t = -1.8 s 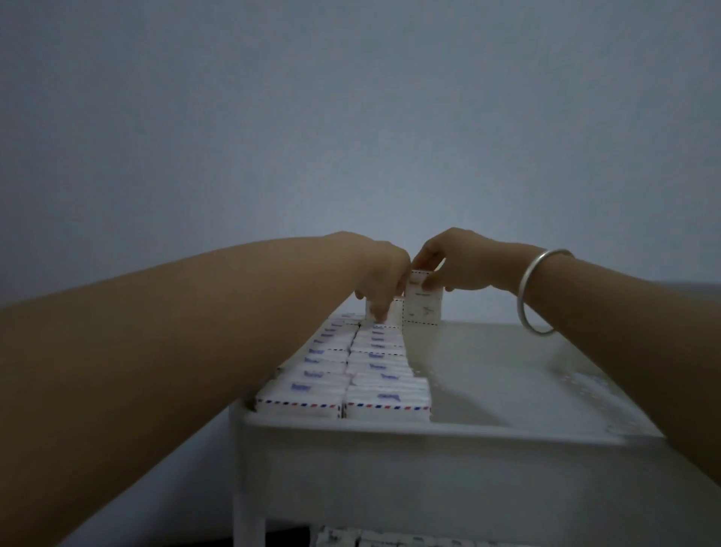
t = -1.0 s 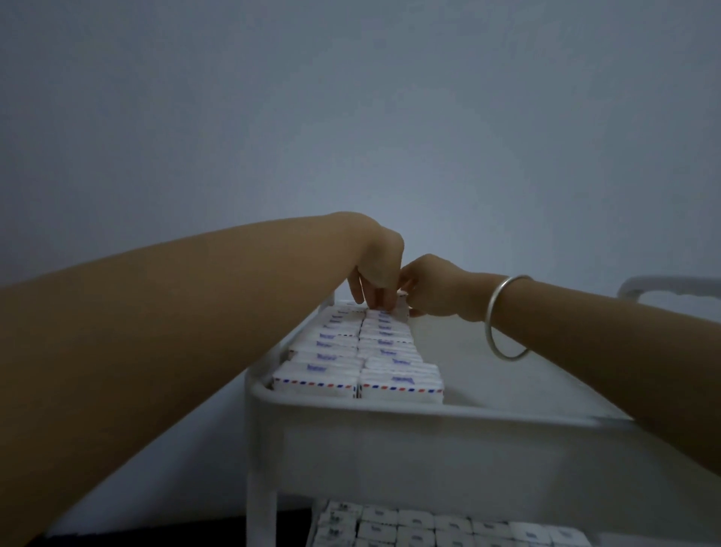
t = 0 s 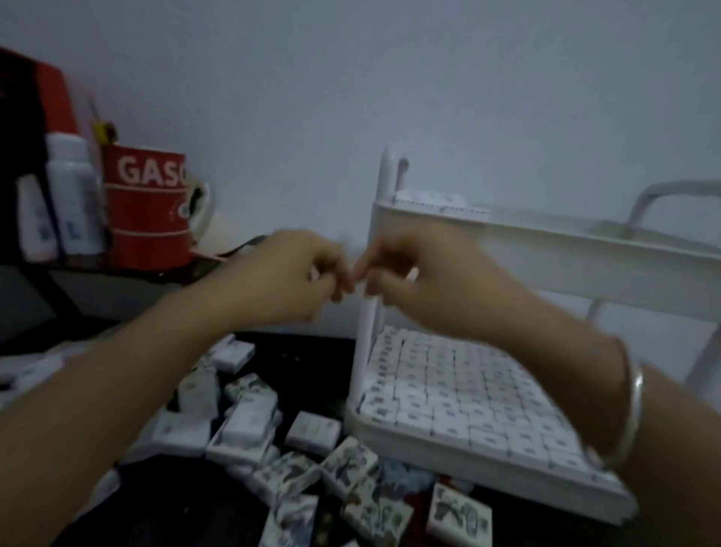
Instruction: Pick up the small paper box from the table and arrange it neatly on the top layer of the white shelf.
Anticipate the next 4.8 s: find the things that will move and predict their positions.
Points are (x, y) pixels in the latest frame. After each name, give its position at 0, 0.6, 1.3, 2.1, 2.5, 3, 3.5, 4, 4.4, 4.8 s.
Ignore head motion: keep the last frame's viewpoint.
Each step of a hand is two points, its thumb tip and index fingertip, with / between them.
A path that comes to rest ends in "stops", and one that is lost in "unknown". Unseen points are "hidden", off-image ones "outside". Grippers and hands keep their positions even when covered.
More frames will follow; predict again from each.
small white paper box with striped border: (250, 417) (249, 412) (284, 375) (543, 186) (528, 219) (516, 220) (510, 221) stops
small white paper box with striped border: (313, 432) (300, 428) (336, 389) (641, 177) (596, 174) (533, 195) hidden hidden hidden hidden
small white paper box with striped border: hidden hidden hidden hidden hidden hidden hidden (177, 436) (186, 425) (192, 421)
small white paper box with striped border: hidden hidden hidden hidden hidden hidden hidden hidden (249, 408) (280, 388)
left hand: (331, 276)/(349, 294) (267, 421)/(256, 374) (298, 392)/(301, 345) (548, 191)/(552, 150) (530, 217)/(528, 211) (504, 199)/(518, 199) (421, 199)/(449, 196) (142, 423)/(170, 419) (181, 429)/(186, 387) (182, 434)/(194, 393)
right hand: (368, 272)/(353, 284) (323, 433)/(306, 378) (330, 392)/(322, 334) (635, 178)/(641, 143) (596, 165)/(604, 136) (519, 197)/(506, 185) (512, 180)/(498, 166) (280, 389)/(259, 394) (238, 414)/(274, 424) (268, 402)/(270, 359)

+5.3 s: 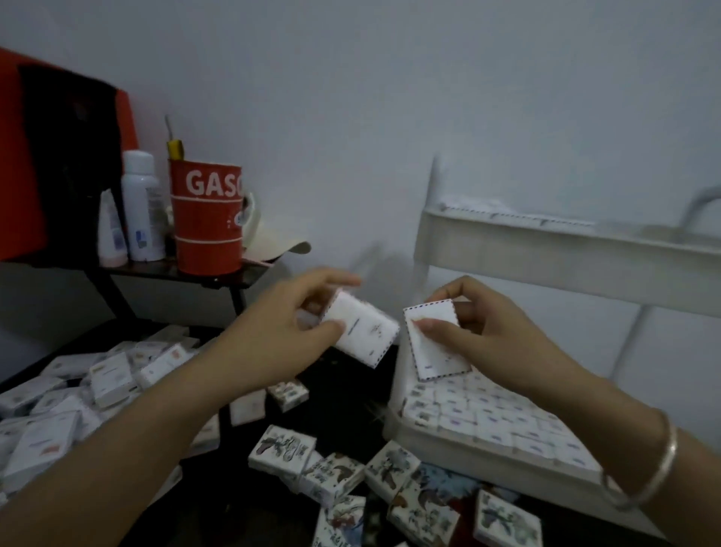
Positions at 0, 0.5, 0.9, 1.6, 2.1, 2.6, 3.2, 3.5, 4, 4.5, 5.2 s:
small white paper box with striped border: (360, 328) (582, 147) (545, 214) hidden hidden hidden hidden hidden hidden hidden hidden
small white paper box with striped border: (436, 339) (606, 294) (642, 257) (549, 209) hidden hidden hidden hidden hidden hidden hidden
small white paper box with striped border: (248, 406) (248, 406) (248, 406) (248, 406) (248, 406) (248, 406) (248, 406) (249, 400) (290, 374) (500, 205) (542, 218)
small white paper box with striped border: hidden hidden hidden hidden hidden hidden (290, 456) (292, 451) (348, 399) (585, 228) (630, 204)
small illustrated paper box: (282, 451) (282, 451) (282, 451) (282, 451) (282, 451) (282, 451) (244, 475) (236, 490) stops
left hand: (340, 322)/(368, 282) (573, 133)/(618, 108) (527, 207)/(560, 211) (508, 193)/(548, 211) (469, 194)/(503, 179) (307, 408)/(323, 402) (214, 395)/(237, 376) (244, 394)/(262, 360) (294, 376)/(309, 340) (480, 195)/(526, 162) (525, 209)/(548, 213)
right hand: (420, 316)/(432, 308) (601, 255)/(599, 262) (636, 214)/(636, 222) (544, 197)/(539, 192) (546, 186)/(535, 186) (368, 425)/(353, 421) (281, 460)/(296, 452) (286, 460)/(297, 431) (339, 392)/(323, 356) (579, 195)/(572, 189) (637, 171)/(631, 169)

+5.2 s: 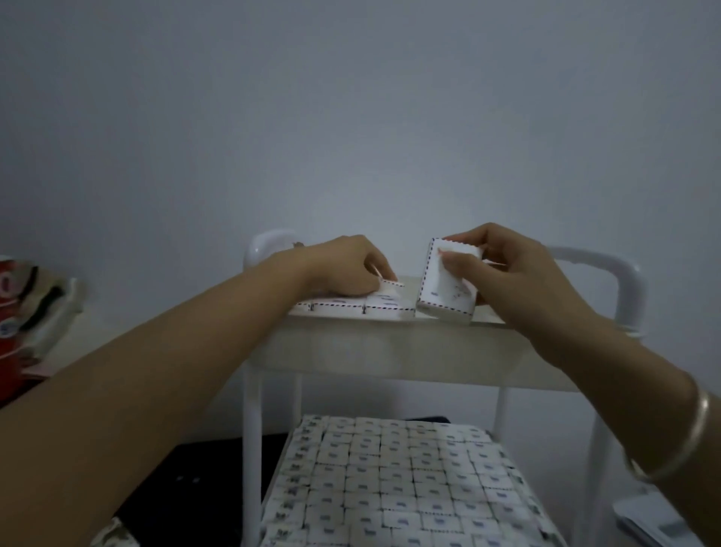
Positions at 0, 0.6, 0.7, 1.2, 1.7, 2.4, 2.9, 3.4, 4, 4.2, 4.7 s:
small white paper box with striped border: (449, 280) (387, 273) (378, 277) hidden hidden hidden hidden hidden hidden hidden hidden
small white paper box with striped border: hidden hidden hidden hidden hidden outside outside outside (84, 544) (181, 425) (378, 229)
small white paper box with striped border: hidden hidden hidden hidden outside outside outside outside (229, 445) (310, 351) (448, 252)
left hand: (374, 281)/(398, 283) (337, 263)/(371, 276) (339, 260)/(366, 273) (329, 242)/(372, 252) (19, 510)/(59, 520) outside outside outside (106, 534)/(93, 514) (200, 409)/(209, 378) (385, 226)/(384, 207)
right hand: (448, 248)/(444, 246) (381, 260)/(382, 250) (373, 271)/(370, 264) (385, 262)/(373, 260) (121, 494)/(95, 491) outside outside/(125, 502) outside/(166, 495) (253, 401)/(229, 353) (332, 307)/(311, 263) (456, 226)/(470, 215)

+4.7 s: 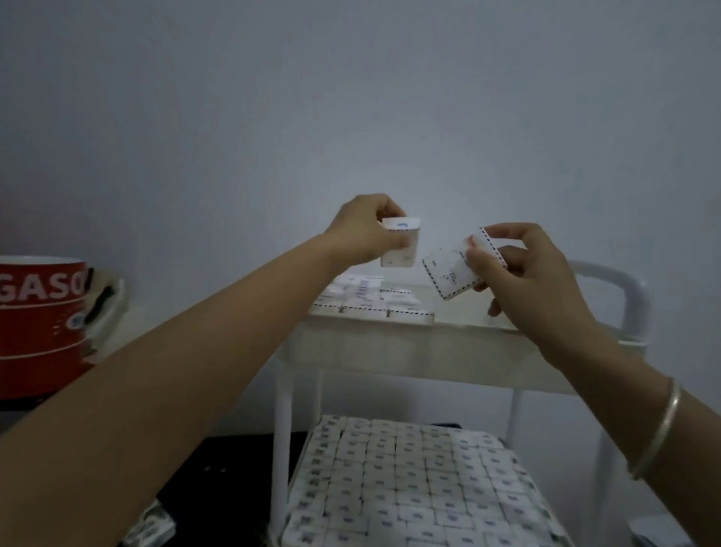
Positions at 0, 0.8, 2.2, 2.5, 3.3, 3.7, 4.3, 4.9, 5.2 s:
small white paper box with striped border: (400, 241) (408, 270) hidden hidden hidden hidden hidden hidden hidden
small white paper box with striped border: (464, 264) (436, 232) hidden hidden hidden hidden hidden hidden hidden
small white paper box with striped border: outside outside outside outside outside (70, 543) outside (177, 436) (305, 319)
small white paper box with striped border: (139, 481) (139, 481) (139, 481) (139, 481) (140, 480) (153, 498) (154, 531) (261, 456) (390, 362)
small illustrated paper box: (86, 516) (86, 516) (86, 516) (86, 516) (86, 516) outside outside outside outside
left hand: (406, 239)/(405, 221) (414, 264)/(416, 246) (331, 259)/(359, 277) (131, 410)/(155, 427) outside/(99, 524) outside outside/(133, 501) (197, 429)/(213, 405) (327, 314)/(327, 278)
right hand: (471, 241)/(484, 231) (437, 217)/(440, 204) (365, 233)/(350, 237) (202, 380)/(182, 382) (146, 475)/(170, 462) (141, 518)/(170, 480) (152, 528)/(162, 480) (269, 454)/(285, 428) (401, 362)/(401, 336)

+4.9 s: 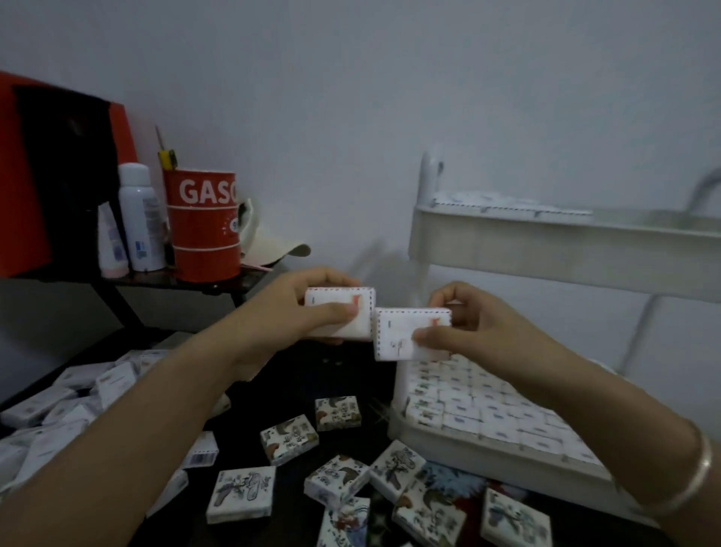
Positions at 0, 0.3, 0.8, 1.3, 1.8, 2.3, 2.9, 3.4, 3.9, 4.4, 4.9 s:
small white paper box with striped border: (340, 312) (458, 213) (530, 146) (526, 186) (509, 209) hidden hidden hidden hidden hidden hidden
small white paper box with striped border: (412, 334) (555, 252) (622, 159) (584, 133) (532, 186) (517, 199) hidden hidden hidden hidden hidden
left hand: (354, 309)/(363, 292) (486, 205)/(479, 173) (548, 130)/(536, 108) (532, 171)/(536, 160) (510, 194)/(513, 189) (499, 187)/(502, 183) (483, 167)/(503, 167) (312, 276)/(339, 284) (63, 446)/(102, 438) outside (127, 498)/(119, 451)
right hand: (416, 335)/(427, 316) (571, 251)/(558, 233) (619, 145)/(625, 135) (582, 116)/(590, 103) (538, 170)/(532, 163) (519, 192)/(509, 190) (529, 184)/(502, 182) (376, 233)/(362, 245) (140, 391)/(138, 377) outside (151, 461)/(119, 435)

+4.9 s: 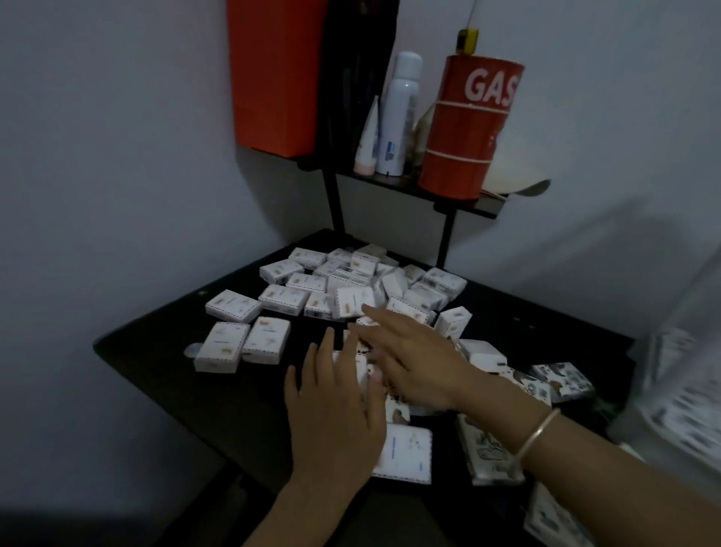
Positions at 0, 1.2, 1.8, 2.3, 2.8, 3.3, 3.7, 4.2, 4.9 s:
small white paper box with striped border: (351, 368) (521, 329) outside outside outside outside outside hidden hidden
small white paper box with striped border: hidden (619, 322) hidden outside outside outside outside outside outside
left hand: (372, 373)/(354, 330) (541, 333)/(512, 265) outside outside outside outside outside outside outside
right hand: (373, 348)/(351, 316) (592, 331)/(623, 282) unknown

